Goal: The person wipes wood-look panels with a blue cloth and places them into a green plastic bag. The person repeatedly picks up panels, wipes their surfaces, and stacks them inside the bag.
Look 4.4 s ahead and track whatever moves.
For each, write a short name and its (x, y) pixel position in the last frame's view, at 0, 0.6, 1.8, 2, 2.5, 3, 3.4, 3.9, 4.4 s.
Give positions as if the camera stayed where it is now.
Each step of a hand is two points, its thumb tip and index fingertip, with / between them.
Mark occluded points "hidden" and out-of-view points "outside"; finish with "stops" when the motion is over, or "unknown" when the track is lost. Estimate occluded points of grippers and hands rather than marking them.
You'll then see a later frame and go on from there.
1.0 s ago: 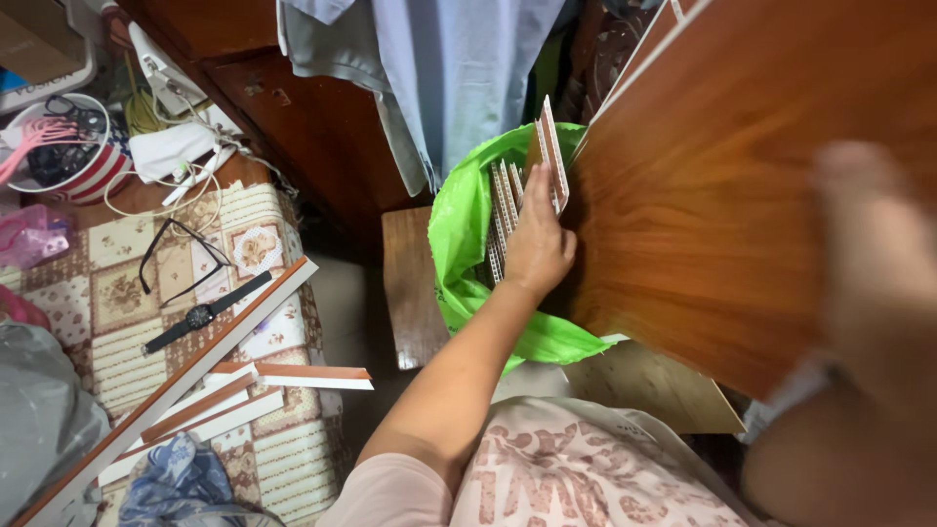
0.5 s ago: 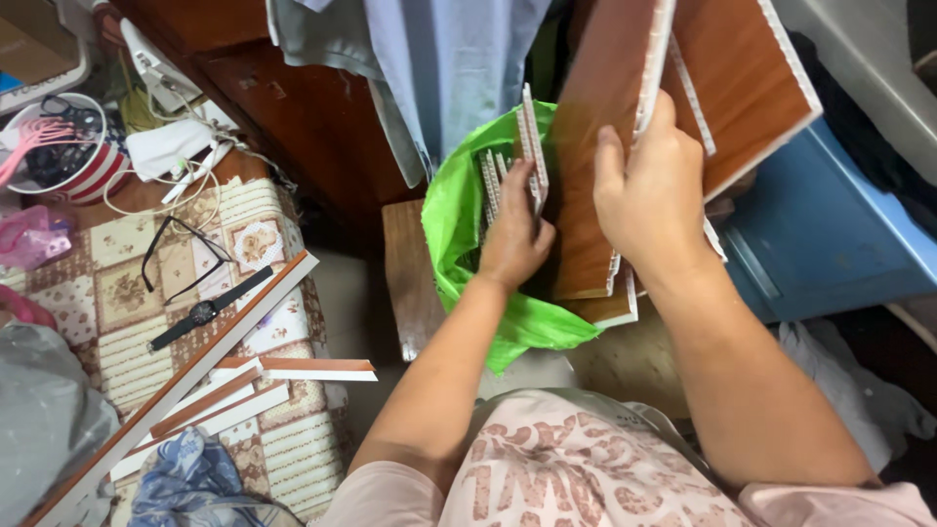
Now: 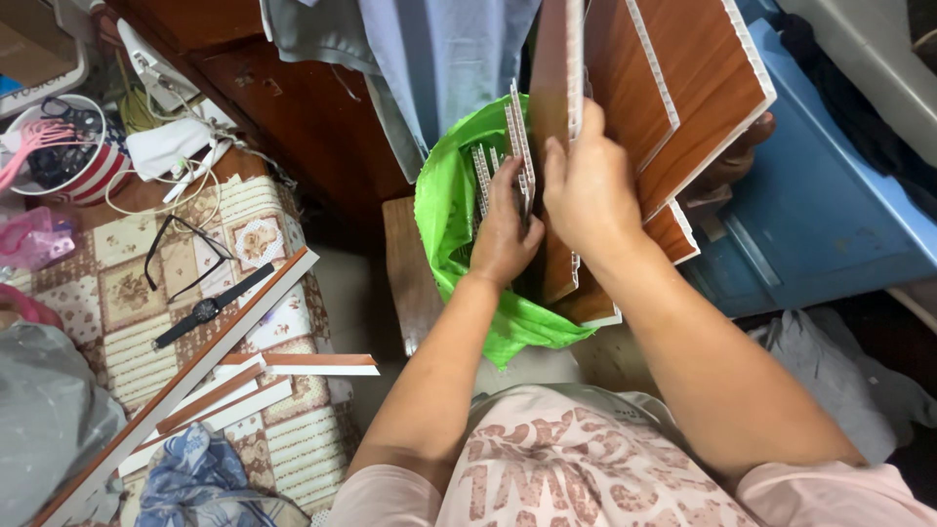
long wood-look panel: (556, 132) (618, 200) (618, 200) (618, 200) (618, 200) (618, 200) (618, 200) hidden hidden
bunch of short wood-look panels: (520, 149) (541, 131) (574, 162) (574, 162) (574, 162) (574, 162) (574, 162) hidden hidden
green plastic bag: (451, 234) (451, 234) (451, 234) (451, 234) (451, 234) (469, 249) (467, 251) (498, 243) (498, 243)
left hand: (534, 218)/(515, 157) (550, 224)/(540, 150) (571, 320)/(542, 303) (549, 293)/(539, 228) (542, 257)/(533, 215) (451, 258)/(410, 231) (465, 260)/(395, 231) (452, 390)/(352, 392) outside
right hand: (552, 145)/(576, 105) (776, 172)/(764, 145) (618, 319)/(614, 315) (620, 322)/(619, 318) (616, 320)/(613, 312) (616, 313)/(608, 306) (620, 315)/(608, 308) (550, 388)/(532, 381) outside

